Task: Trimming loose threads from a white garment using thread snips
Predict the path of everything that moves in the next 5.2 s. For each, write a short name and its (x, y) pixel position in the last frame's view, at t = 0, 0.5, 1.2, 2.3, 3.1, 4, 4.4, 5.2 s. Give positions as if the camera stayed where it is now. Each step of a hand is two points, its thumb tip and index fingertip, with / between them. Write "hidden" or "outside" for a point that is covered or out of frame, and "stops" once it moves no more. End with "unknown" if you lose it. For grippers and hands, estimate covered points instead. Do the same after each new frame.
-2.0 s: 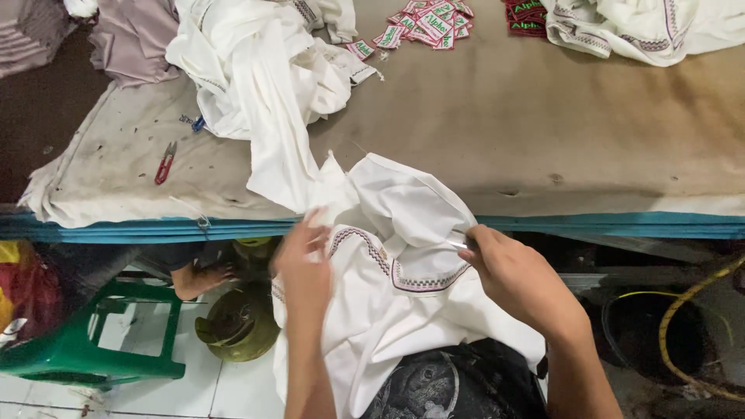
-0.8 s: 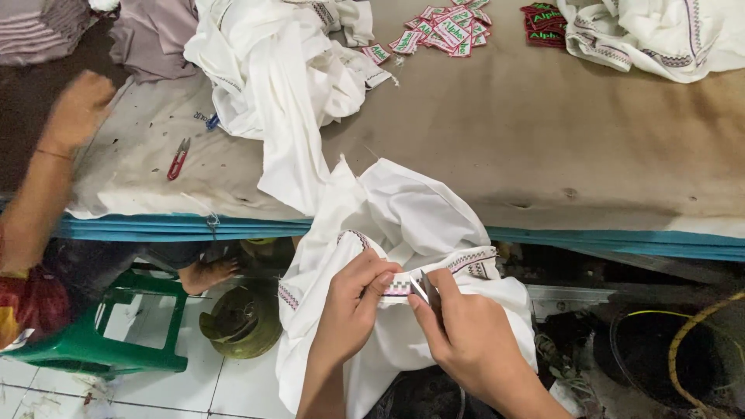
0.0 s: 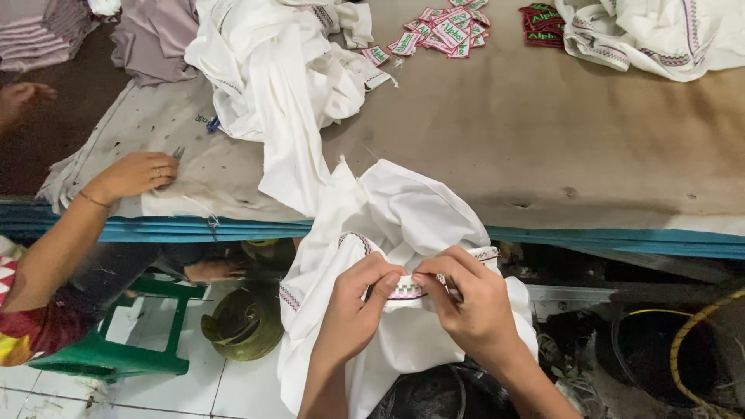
white shirt with patterned trim: (390, 279) (393, 280) (398, 277) (377, 293) (377, 261) (395, 275) (396, 278) (391, 268)
dark metal thread snips: (448, 285) (473, 263) (431, 276) hidden (499, 278) (488, 273) (499, 295) (420, 306)
left hand: (396, 273)/(410, 283) (395, 268)/(407, 281) (405, 267)/(417, 273) (232, 325)/(254, 328) (447, 280)/(441, 272) (419, 254)/(418, 259) (429, 250)/(433, 254) (398, 248)/(399, 254)
right hand: (419, 275)/(419, 276) (452, 258)/(457, 251) (423, 284)/(440, 293) (426, 285)/(418, 276) (456, 278)/(460, 283) (479, 250)/(460, 251) (454, 277)/(448, 281) (407, 328)/(424, 294)

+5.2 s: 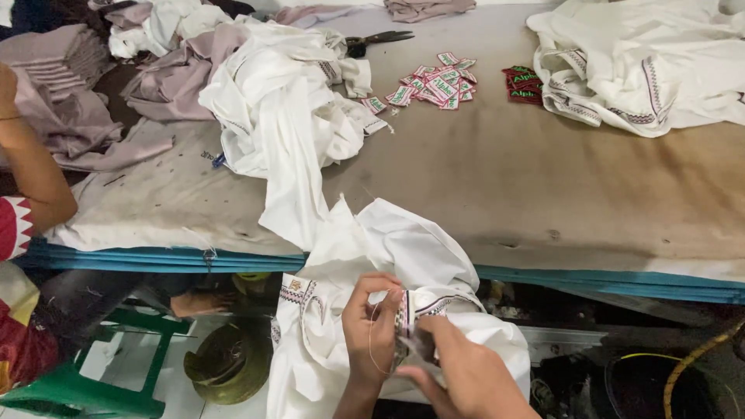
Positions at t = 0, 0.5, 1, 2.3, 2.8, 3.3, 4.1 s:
dark metal thread snips: (417, 347) (420, 322) (424, 324) (483, 310) (443, 321) (449, 318) (459, 312)
left hand: (397, 289)/(398, 294) (393, 312)/(396, 311) (396, 319)/(403, 319) (421, 317)/(426, 315) (420, 320)/(426, 312) (409, 311)/(416, 312) (404, 310)/(402, 312)
right hand: (404, 369)/(421, 335) (421, 336)/(430, 319) (427, 339)/(433, 330) (453, 307)/(454, 299) (440, 332)/(442, 317) (451, 320)/(449, 308) (457, 323)/(460, 308)

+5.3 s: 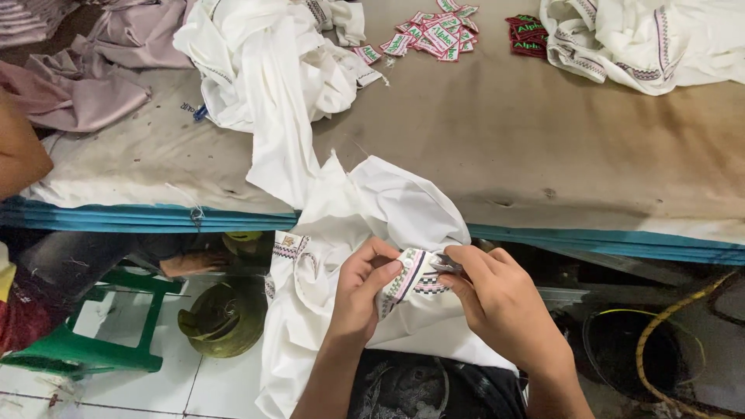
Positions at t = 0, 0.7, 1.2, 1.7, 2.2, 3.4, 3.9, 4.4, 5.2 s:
left hand: (397, 263)/(396, 263) (397, 264)/(397, 262) (398, 261)/(399, 256) (403, 267)/(404, 263) (401, 269)/(400, 262) (410, 278)/(408, 258) (422, 285)/(421, 264) (426, 292)/(431, 273) (429, 291)/(432, 278)
right hand: (444, 277)/(449, 262) (444, 277)/(447, 258) (452, 282)/(457, 268) (449, 274)/(446, 275) (445, 275)/(445, 272) (448, 269)/(444, 274) (445, 282)/(446, 271) (443, 280)/(449, 282) (453, 269)/(460, 279)

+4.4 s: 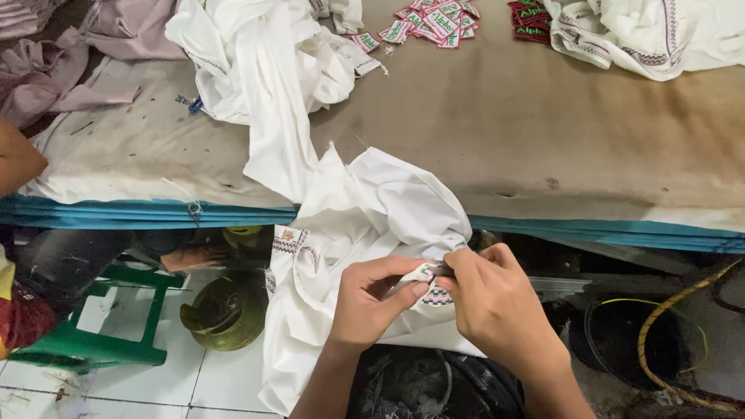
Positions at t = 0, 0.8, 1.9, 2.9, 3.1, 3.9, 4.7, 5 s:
white shirt with patterned trim: (378, 258) (380, 259) (393, 259) (393, 260) (394, 261) (395, 261) (399, 260) (405, 266)
dark metal thread snips: (442, 270) (450, 271) (474, 300) (462, 296) (461, 298) (466, 309) (482, 282) (490, 275)
left hand: (426, 287)/(431, 268) (429, 287)/(432, 273) (423, 280)/(419, 269) (444, 303)/(445, 288) (443, 304)/(446, 289) (445, 306)/(451, 300) (412, 291)/(415, 284) (393, 278)/(393, 268)
right hand: (443, 275)/(450, 277) (453, 264)/(461, 274) (468, 315)/(480, 303) (468, 309)/(474, 300) (476, 305)/(475, 299) (478, 318)/(478, 312) (456, 280)/(446, 276) (463, 275)/(456, 272)

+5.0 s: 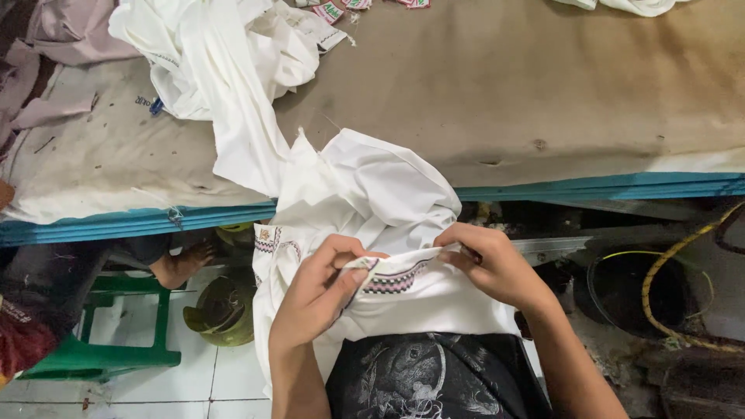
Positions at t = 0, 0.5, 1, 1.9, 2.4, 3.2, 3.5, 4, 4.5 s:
white shirt with patterned trim: (378, 254) (387, 256) (375, 254) (368, 251) (377, 255) (383, 250) (383, 251) (340, 269) (319, 277)
dark metal thread snips: (470, 253) (487, 237) (496, 204) (531, 322) (592, 270) hidden hidden hidden hidden
left hand: (363, 270)/(364, 259) (338, 248)/(338, 234) (348, 234)/(350, 223) (305, 186)/(304, 187) (307, 208)/(306, 207) (307, 211)/(306, 209) (303, 212)/(303, 210) (327, 271)/(339, 198) (359, 219)/(330, 230)
right hand: (442, 255)/(435, 253) (458, 238)/(446, 236) (465, 210)/(457, 205) (517, 320)/(515, 324) (569, 271)/(559, 276) (516, 291)/(520, 302) (587, 265)/(578, 277) (452, 318)/(431, 313) (405, 291)/(398, 253)

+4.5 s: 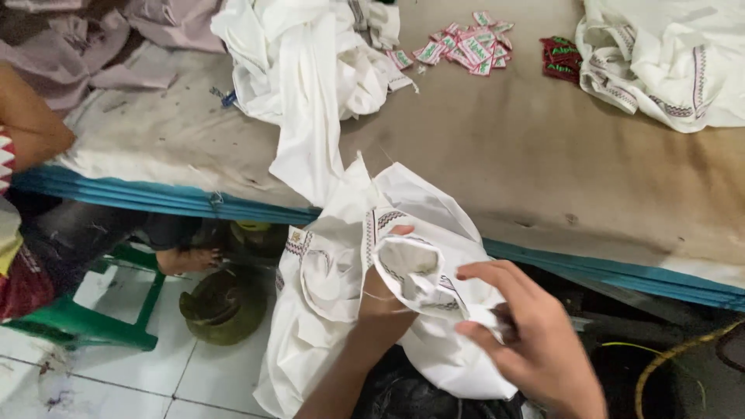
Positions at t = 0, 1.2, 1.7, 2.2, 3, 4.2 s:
white shirt with patterned trim: (384, 285) (410, 286) (409, 287) (409, 290) (404, 281) (411, 279)
dark metal thread snips: hidden (477, 318) (478, 291) (446, 288) (441, 281) (448, 284)
left hand: (433, 242)/(408, 245) (431, 277)/(439, 289) (425, 271)/(423, 279) (415, 269)/(415, 280) (429, 279)/(425, 288) (433, 285)/(431, 277)
right hand: (461, 317)/(460, 281) (460, 303)/(462, 308) (464, 304)/(489, 281) (449, 302)/(463, 304) (443, 294)/(453, 285) (448, 303)/(463, 287)

